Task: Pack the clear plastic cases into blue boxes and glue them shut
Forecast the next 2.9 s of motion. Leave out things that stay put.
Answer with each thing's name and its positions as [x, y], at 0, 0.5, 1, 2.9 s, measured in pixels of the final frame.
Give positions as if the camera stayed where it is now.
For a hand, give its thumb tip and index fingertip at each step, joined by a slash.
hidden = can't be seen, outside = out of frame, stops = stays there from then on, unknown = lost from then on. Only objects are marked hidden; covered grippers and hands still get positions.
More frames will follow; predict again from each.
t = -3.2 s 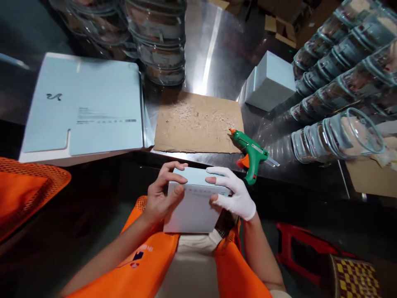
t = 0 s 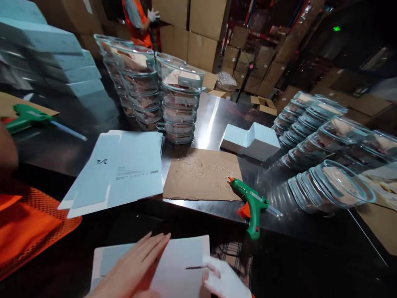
green hot glue gun: [251, 201] [251, 201] [251, 201] [249, 233]
light blue cardboard box: [163, 267] [192, 239] [207, 257] [192, 235]
left hand: [159, 281]/[169, 238] [170, 255]/[168, 217] [193, 285]/[192, 243] [188, 235]/[183, 224]

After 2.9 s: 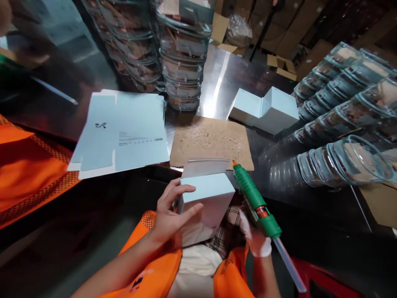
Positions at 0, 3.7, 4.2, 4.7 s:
green hot glue gun: [256, 203] [263, 174] stops
light blue cardboard box: [205, 203] [225, 216] [215, 201] [216, 208]
clear plastic case: [365, 161] hidden [210, 202] [216, 218]
clear plastic case: [341, 163] hidden [335, 188] [335, 188]
left hand: [199, 201]/[193, 191] [217, 247]/[212, 197] [199, 236]/[190, 187] [195, 227]/[202, 214]

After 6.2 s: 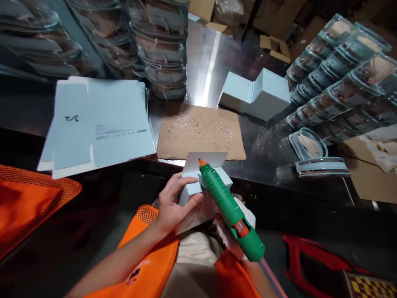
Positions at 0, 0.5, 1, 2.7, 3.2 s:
green hot glue gun: [228, 209] [242, 176] [250, 155] [251, 159] [251, 159]
light blue cardboard box: [200, 194] [198, 196] [198, 201] [234, 87] [246, 71]
left hand: [199, 192]/[196, 183] [191, 194]/[187, 184] [187, 196]/[184, 186] [157, 183]/[160, 161] [151, 184]/[152, 173]

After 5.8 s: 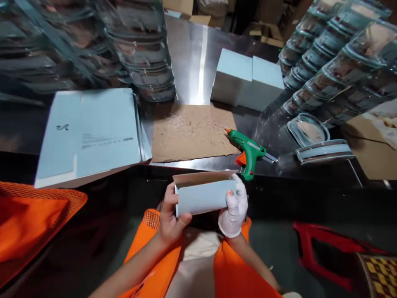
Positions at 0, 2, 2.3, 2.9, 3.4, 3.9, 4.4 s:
green hot glue gun: [248, 150] [261, 173] [248, 149] stops
light blue cardboard box: [205, 196] [200, 191] [202, 196] [203, 213] [195, 203] [201, 202] [204, 205]
left hand: [189, 217]/[183, 198] [192, 190]/[187, 181] [193, 193]/[186, 183] [188, 200]/[174, 176] [172, 188]/[169, 185] [198, 222]/[188, 179] [186, 216]/[185, 183]
right hand: [226, 190]/[230, 178] [246, 182]/[245, 176] [251, 150]/[242, 162] [241, 186]/[220, 179] [219, 201]/[223, 176] [226, 227]/[230, 230] [332, 147]/[340, 148]

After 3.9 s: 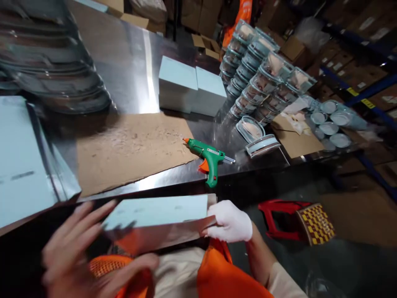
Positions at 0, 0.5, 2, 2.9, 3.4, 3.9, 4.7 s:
green hot glue gun: [208, 156] [208, 156] [208, 156] [216, 152] [188, 209] [194, 187] [203, 155]
light blue cardboard box: [161, 222] [167, 224] [163, 213] [143, 211] [149, 207] [146, 211] [156, 214]
left hand: [160, 246]/[138, 202] [145, 244]/[139, 205] [147, 242]/[136, 218] [141, 209]/[137, 202] [157, 206]/[150, 201] [145, 212]/[138, 204] [149, 222]/[143, 214]
right hand: [194, 237]/[199, 237] [265, 140]/[270, 140] [189, 197]/[196, 185] [212, 171]/[217, 166] [177, 225]/[182, 219] unknown

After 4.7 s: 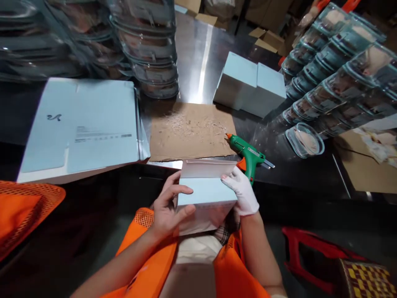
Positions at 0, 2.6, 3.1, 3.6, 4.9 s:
light blue cardboard box: [205, 199] [210, 78] [205, 83] stops
light blue cardboard box: [82, 127] [82, 127] [135, 174] [175, 211] [204, 212]
left hand: [193, 202]/[188, 193] [58, 141]/[10, 126] unknown
right hand: [219, 177]/[219, 168] [219, 91]/[228, 65] [250, 194]/[255, 181] [210, 210]/[204, 203] [220, 203]/[228, 184]

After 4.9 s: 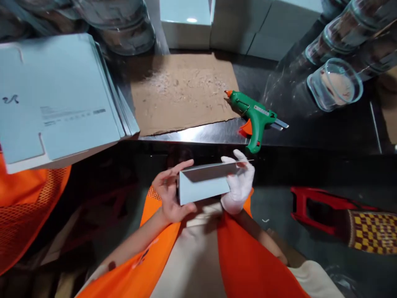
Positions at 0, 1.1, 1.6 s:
green hot glue gun: [255, 114] hidden [217, 170]
light blue cardboard box: [208, 182] [196, 167] [198, 165]
left hand: [191, 203]/[183, 172] [191, 164]/[183, 156] [195, 169]/[187, 161]

